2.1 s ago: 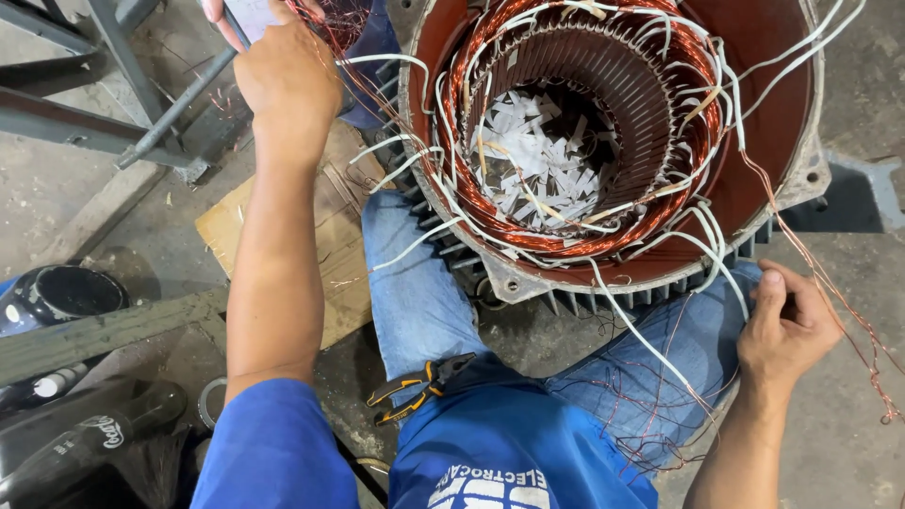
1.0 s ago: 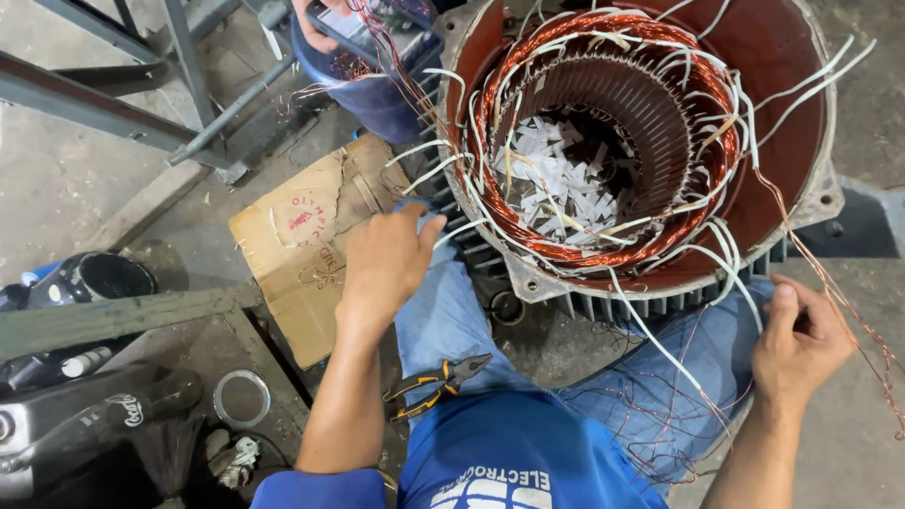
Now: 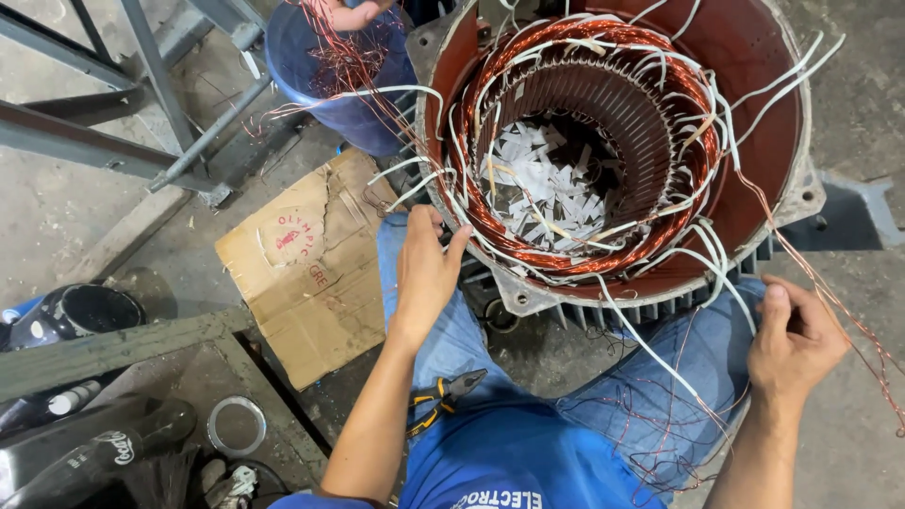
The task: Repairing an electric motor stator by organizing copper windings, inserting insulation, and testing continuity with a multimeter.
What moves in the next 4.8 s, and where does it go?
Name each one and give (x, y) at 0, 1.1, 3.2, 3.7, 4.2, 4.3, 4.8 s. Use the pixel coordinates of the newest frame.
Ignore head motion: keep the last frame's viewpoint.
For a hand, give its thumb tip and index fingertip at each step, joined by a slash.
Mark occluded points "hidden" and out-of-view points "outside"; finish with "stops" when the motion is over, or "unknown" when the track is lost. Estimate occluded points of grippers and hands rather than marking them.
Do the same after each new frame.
twisted copper lead bundle with thick white sleeve: (800, 260) (846, 249) hidden (852, 62) (835, 97) (832, 103) (816, 134)
left hand: (466, 226)/(441, 225) (567, 505)/(572, 496) (738, 88)/(725, 78) (722, 54)/(715, 51) (745, 53)/(772, 24) (745, 53)/(765, 29) (684, 96)/(686, 41)
right hand: (780, 286)/(768, 278) outside unknown

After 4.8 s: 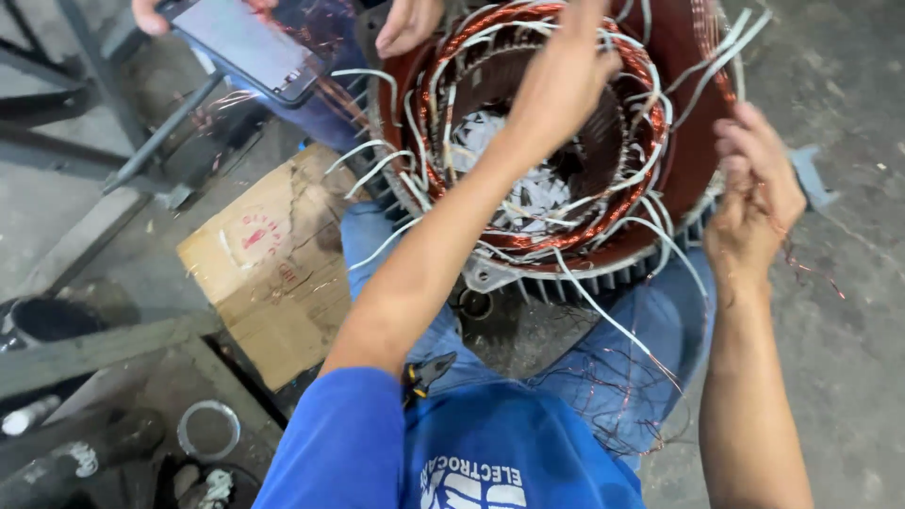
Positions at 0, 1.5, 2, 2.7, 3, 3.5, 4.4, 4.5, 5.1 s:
twisted copper lead bundle with thick white sleeve: (727, 92) (763, 127) (730, 154) (733, 156) (732, 157) (730, 154) (724, 147) (726, 142) (733, 137)
left hand: (616, 66)/(613, 13) (407, 367)/(430, 336) (407, 366)/(430, 335) (407, 365)/(430, 335) (405, 366)/(429, 335) (405, 366)/(428, 336) (405, 368)/(427, 336) (405, 368)/(427, 336) (417, 244)/(417, 222)
right hand: (745, 161)/(724, 134) (787, 150)/(789, 128) (693, 157)/(710, 140) (695, 152)/(702, 147) (694, 152)/(701, 147) (695, 151)/(699, 147) (694, 154)/(699, 146) (694, 154)/(697, 147) (702, 147)/(704, 146)

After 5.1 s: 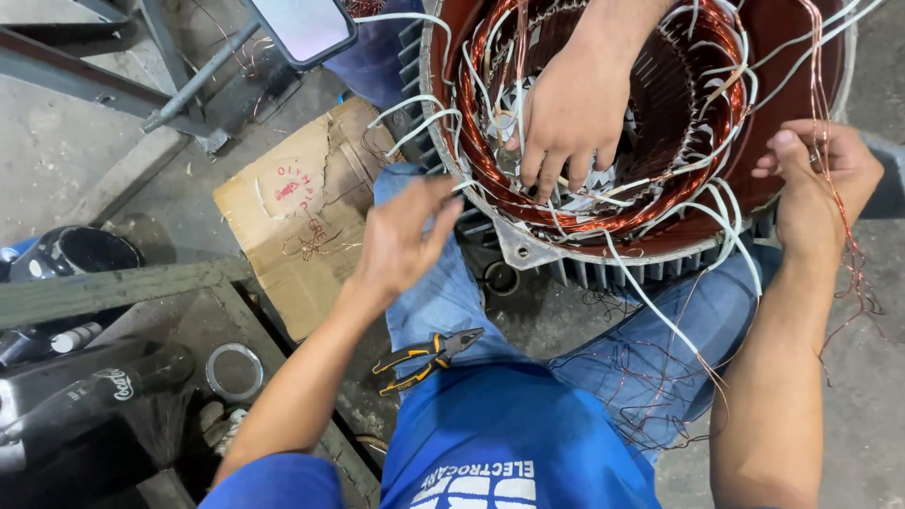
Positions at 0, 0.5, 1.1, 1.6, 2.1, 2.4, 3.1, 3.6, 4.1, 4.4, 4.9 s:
twisted copper lead bundle with thick white sleeve: (820, 120) (814, 97) outside outside outside (891, 137) stops
twisted copper lead bundle with two thin white sleeves: (520, 49) (471, 83) (319, 125) (310, 159) (315, 162) (308, 156) (302, 138) (326, 141) stops
pliers with black and yellow handles: (431, 355) (431, 355) (431, 355) (431, 355) (431, 355) (431, 355) (431, 355) (434, 406) (447, 451) (420, 439) (420, 439)
left hand: (455, 208)/(456, 185) (480, 48)/(477, 71) (401, 132)/(415, 138) (376, 152)/(392, 155) (378, 153)/(402, 157) (384, 147)/(410, 153) (363, 154)/(369, 149) (473, 428)/(465, 383) (484, 432)/(487, 404) (494, 270)/(497, 246) (517, 154)/(528, 109)
right hand: (782, 128)/(784, 127) (778, 133)/(785, 128) outside outside outside (835, 145)/(800, 122) (714, 246)/(708, 220) (715, 294)/(712, 251) (716, 220)/(707, 191) (684, 215)/(679, 183) (713, 179)/(715, 167)

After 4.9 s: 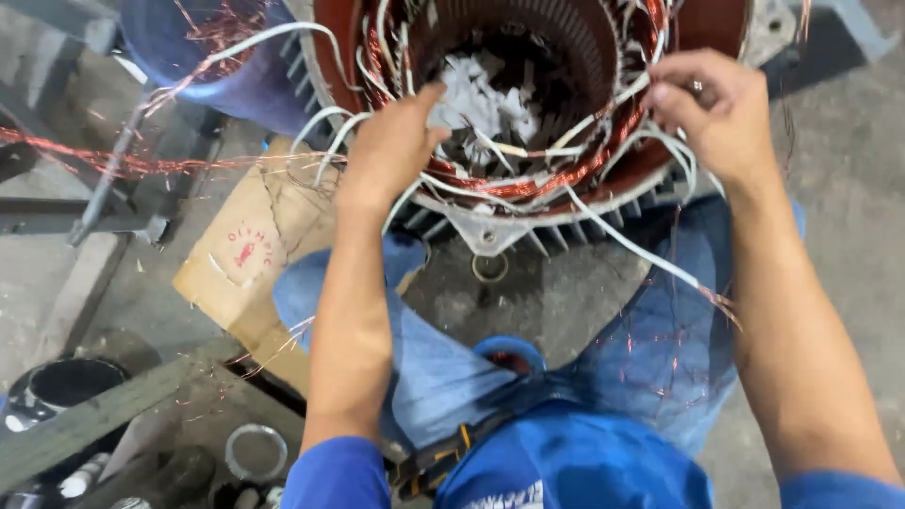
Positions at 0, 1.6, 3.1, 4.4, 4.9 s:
left hand: (447, 122)/(441, 71) (342, 97)/(343, 87) (276, 79)/(292, 80) (295, 84)/(309, 77) (309, 80)/(311, 93)
right hand: (657, 76)/(655, 62) (705, 47)/(678, 38) (672, 82)/(639, 78) (487, 96)/(447, 107) (641, 131)/(578, 126)

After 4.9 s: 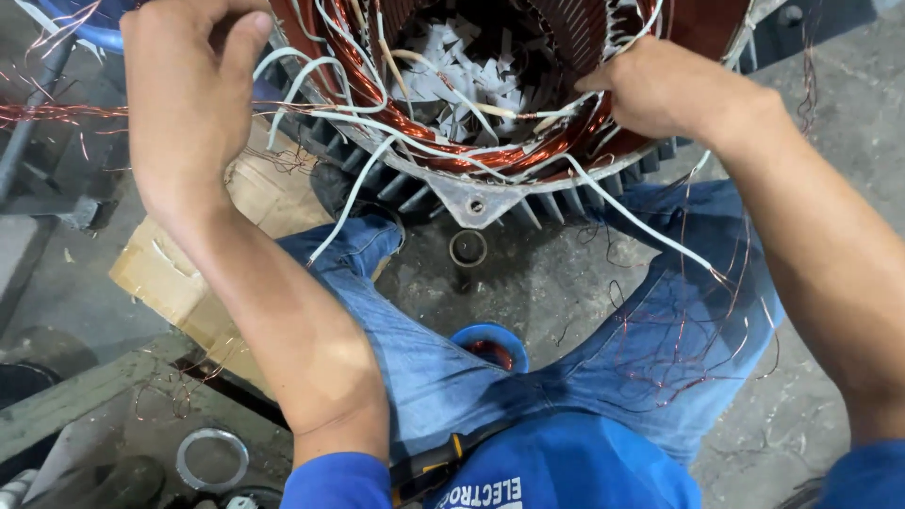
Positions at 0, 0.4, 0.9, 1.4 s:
left hand: (261, 17)/(264, 34) (258, 15)/(259, 12) (250, 21)/(265, 15) (230, 22)/(246, 21)

